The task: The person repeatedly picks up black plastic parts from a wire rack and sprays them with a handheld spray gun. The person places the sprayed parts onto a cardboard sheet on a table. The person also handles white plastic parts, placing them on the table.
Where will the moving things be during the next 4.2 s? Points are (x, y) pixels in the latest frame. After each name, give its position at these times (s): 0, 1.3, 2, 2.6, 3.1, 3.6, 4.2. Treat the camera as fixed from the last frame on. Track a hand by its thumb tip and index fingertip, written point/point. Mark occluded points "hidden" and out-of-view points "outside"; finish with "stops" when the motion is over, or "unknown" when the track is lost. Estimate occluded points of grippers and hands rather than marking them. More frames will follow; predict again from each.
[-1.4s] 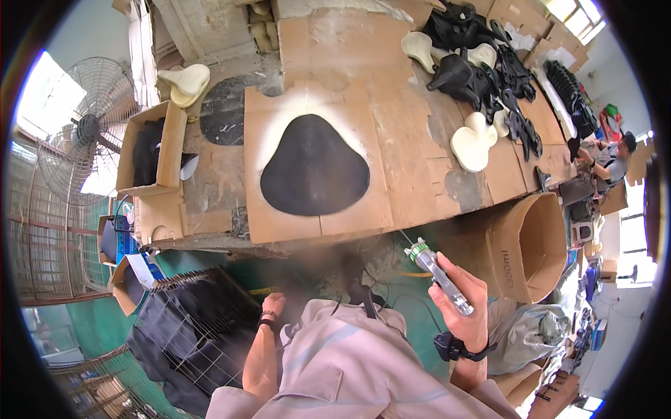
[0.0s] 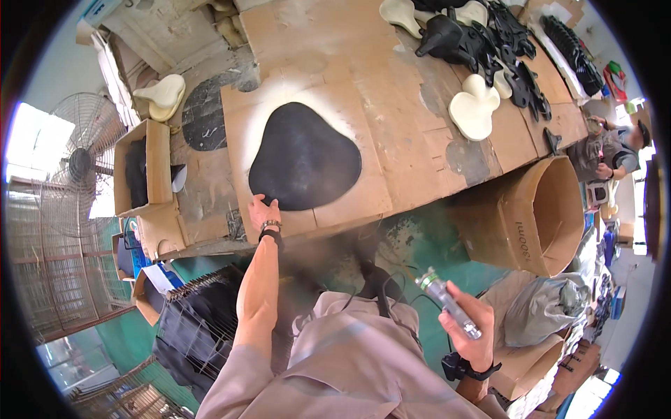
metal spray gun: (447, 303) (381, 190) (325, 261) (323, 270) (361, 271) (453, 276) (418, 292)
black saddle cover: (304, 161) outside outside outside hidden hidden hidden
left hand: (275, 202)/(263, 198) (260, 383)/(244, 371) outside (367, 402)/(368, 404) (338, 369)/(343, 368) (293, 326)/(292, 322) (289, 323)/(287, 323)
right hand: (443, 316)/(451, 285) (387, 198)/(387, 196) (336, 265)/(338, 261) (332, 276)/(329, 271) (370, 283)/(357, 260) (451, 290)/(454, 256) (419, 306)/(416, 271)

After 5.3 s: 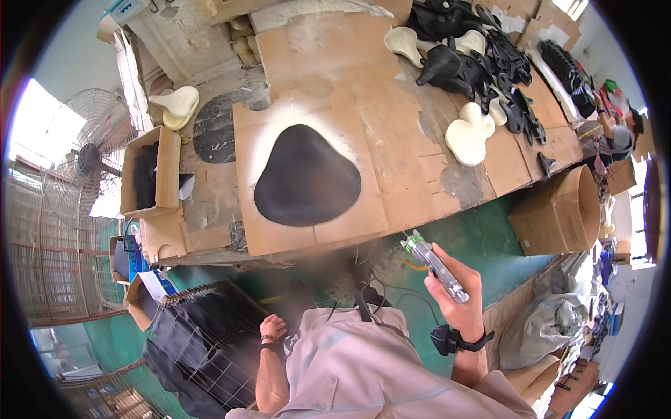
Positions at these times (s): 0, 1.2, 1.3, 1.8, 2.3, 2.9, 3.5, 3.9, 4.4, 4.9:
metal spray gun: (435, 266) (419, 290) (425, 274) (435, 284) (451, 286) (451, 300) (446, 281) (424, 262) (382, 288) (337, 327)
black saddle cover: (306, 180) (306, 180) (306, 180) (306, 180) (306, 180) (307, 180) (312, 171) (223, 157) outside outside
left hand: (276, 318)/(275, 315) (276, 317)/(277, 313) (274, 318)/(277, 313) (277, 316)/(278, 311) (272, 293)/(271, 288) (278, 219)/(268, 214) (263, 179)/(264, 174) (190, 201)/(191, 174) (240, 397)/(221, 386) outside
right hand: (429, 279)/(436, 248) (422, 303)/(417, 268) (424, 290)/(425, 254) (432, 305)/(432, 266) (447, 299)/(452, 266) (443, 317)/(448, 284) (444, 295)/(448, 263) (425, 274)/(419, 244) (390, 295)/(366, 284) (352, 329)/(324, 325)

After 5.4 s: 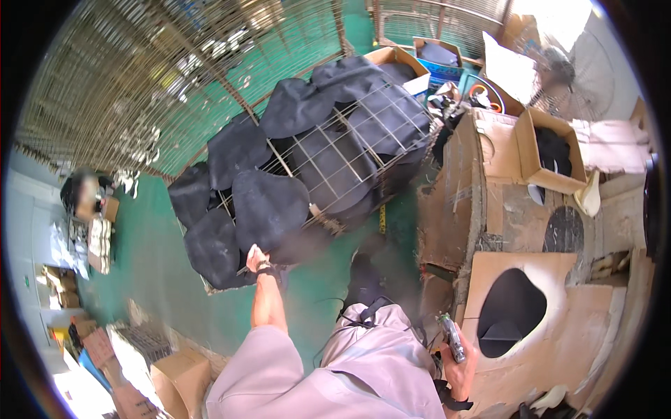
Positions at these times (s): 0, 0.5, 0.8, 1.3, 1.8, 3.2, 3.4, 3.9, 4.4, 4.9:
metal spray gun: (451, 337) (466, 359) (455, 378) (439, 395) (468, 396) (470, 401) (482, 395) (475, 392) (488, 378) (468, 391)
black saddle cover: (269, 207) (291, 194) stops
black saddle cover: (511, 311) (511, 311) (511, 311) (511, 311) (511, 311) (521, 303) (526, 303) (532, 303) stops
left hand: (256, 247)/(254, 245) (358, 224)/(359, 217) (475, 274)/(477, 270) (456, 315)/(461, 314) (387, 228)/(387, 229) (479, 272)/(493, 277) (485, 270)/(504, 275) (433, 231)/(444, 233) (394, 223)/(394, 223) (404, 225)/(404, 225)
right hand: (446, 346)/(455, 326) (454, 367)/(477, 353) (444, 381)/(467, 377) (430, 395)/(450, 396) (459, 393)/(479, 396) (463, 398)/(479, 402) (475, 392)/(492, 395) (466, 389)/(483, 391) (479, 378)/(499, 377) (457, 390)/(480, 390)

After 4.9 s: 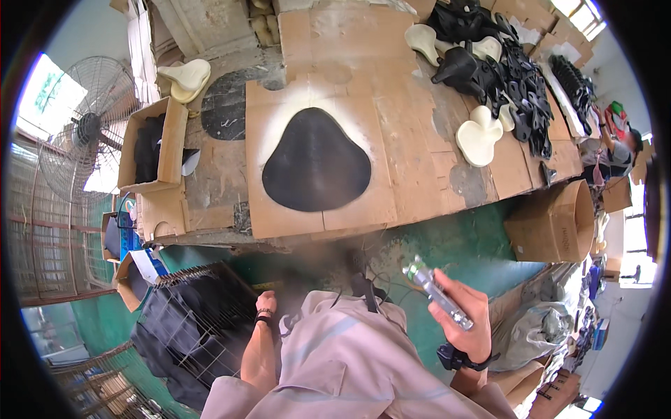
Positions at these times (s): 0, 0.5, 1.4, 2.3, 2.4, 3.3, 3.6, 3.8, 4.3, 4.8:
metal spray gun: (437, 293) (446, 298) (456, 300) (359, 181) (361, 181) (363, 187) (357, 237) (350, 242) (315, 252) (335, 255)
black saddle cover: (316, 164) (316, 164) (326, 163) (341, 143) (340, 142) (141, 177) (170, 352) (193, 390) (202, 397) (211, 321)
left hand: (272, 295)/(273, 292) (270, 285)/(271, 281) (281, 204)/(276, 196) (301, 126)/(307, 122) (301, 124)/(306, 121) (126, 249)/(112, 218) (192, 360)/(176, 346) (213, 390)/(200, 383) (234, 391)/(231, 391) (255, 358)/(254, 354)
right hand: (435, 309)/(439, 274) (441, 310)/(448, 275) (452, 312)/(460, 279) (359, 191)/(359, 176) (360, 190)/(360, 177) (363, 198)/(367, 199) (360, 249)/(371, 245) (359, 253)/(359, 249) (325, 260)/(312, 250) (346, 266)/(334, 256)

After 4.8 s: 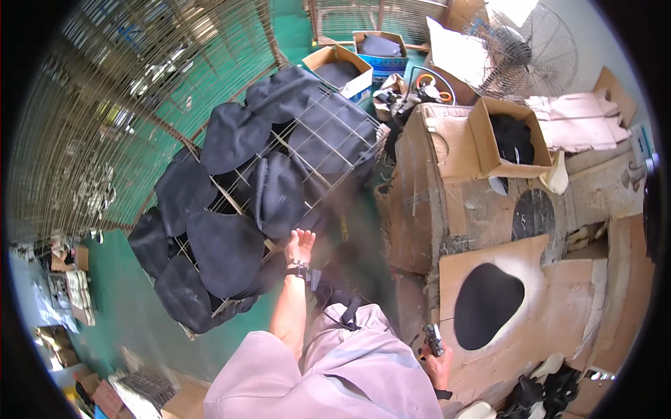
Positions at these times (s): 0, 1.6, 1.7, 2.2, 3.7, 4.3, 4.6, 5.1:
metal spray gun: (434, 339) outside outside outside outside outside outside outside
black saddle cover: (486, 304) (486, 304) (486, 304) (491, 310) (521, 345) stops
left hand: (292, 230)/(297, 230) (391, 260)/(398, 258) (402, 263)/(410, 263) (451, 296)/(457, 300) (371, 262)/(375, 263) (360, 259)/(363, 261) (392, 258)/(396, 261) (458, 272)/(464, 266)
right hand: (426, 350)/(430, 337) outside outside outside outside outside outside outside

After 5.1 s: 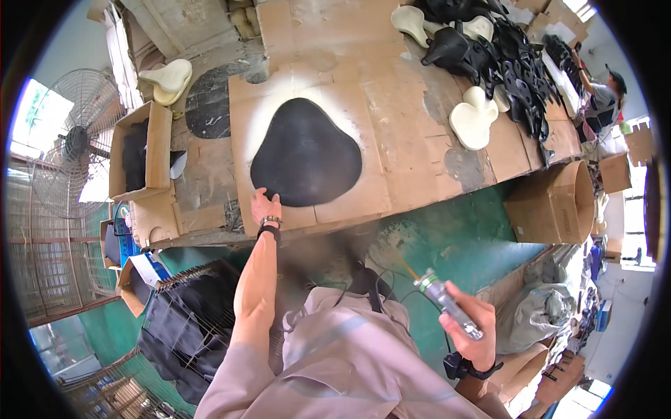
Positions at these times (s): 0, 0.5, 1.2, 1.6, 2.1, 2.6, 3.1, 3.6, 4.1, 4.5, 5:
metal spray gun: (449, 304) (436, 285) (404, 263) (345, 250) (337, 266) (282, 287) (267, 295) (255, 300) (244, 315) (263, 302) (308, 287)
black saddle cover: (305, 157) (320, 150) (287, 76) (253, 71) (131, 273) (105, 305) (172, 319) (171, 329) (175, 325) stops
wire grid shelf: hidden hidden hidden hidden hidden hidden hidden hidden outside outside (214, 401)
left hand: (273, 196)/(266, 190) (274, 174)/(269, 179) (251, 66)/(252, 49) (203, 88)/(202, 60) (151, 269)/(146, 254) (117, 318)/(104, 303) (192, 350)/(191, 352) (182, 356)/(183, 362) unknown
right hand: (445, 316)/(453, 283) (431, 298)/(437, 263) (404, 276)/(403, 244) (355, 266)/(341, 230) (343, 280)/(327, 257) (290, 296)/(270, 275) (275, 306)/(257, 286) (264, 307)/(247, 291) (250, 321)/(241, 313) (273, 305)/(254, 297) (319, 294)/(298, 278)

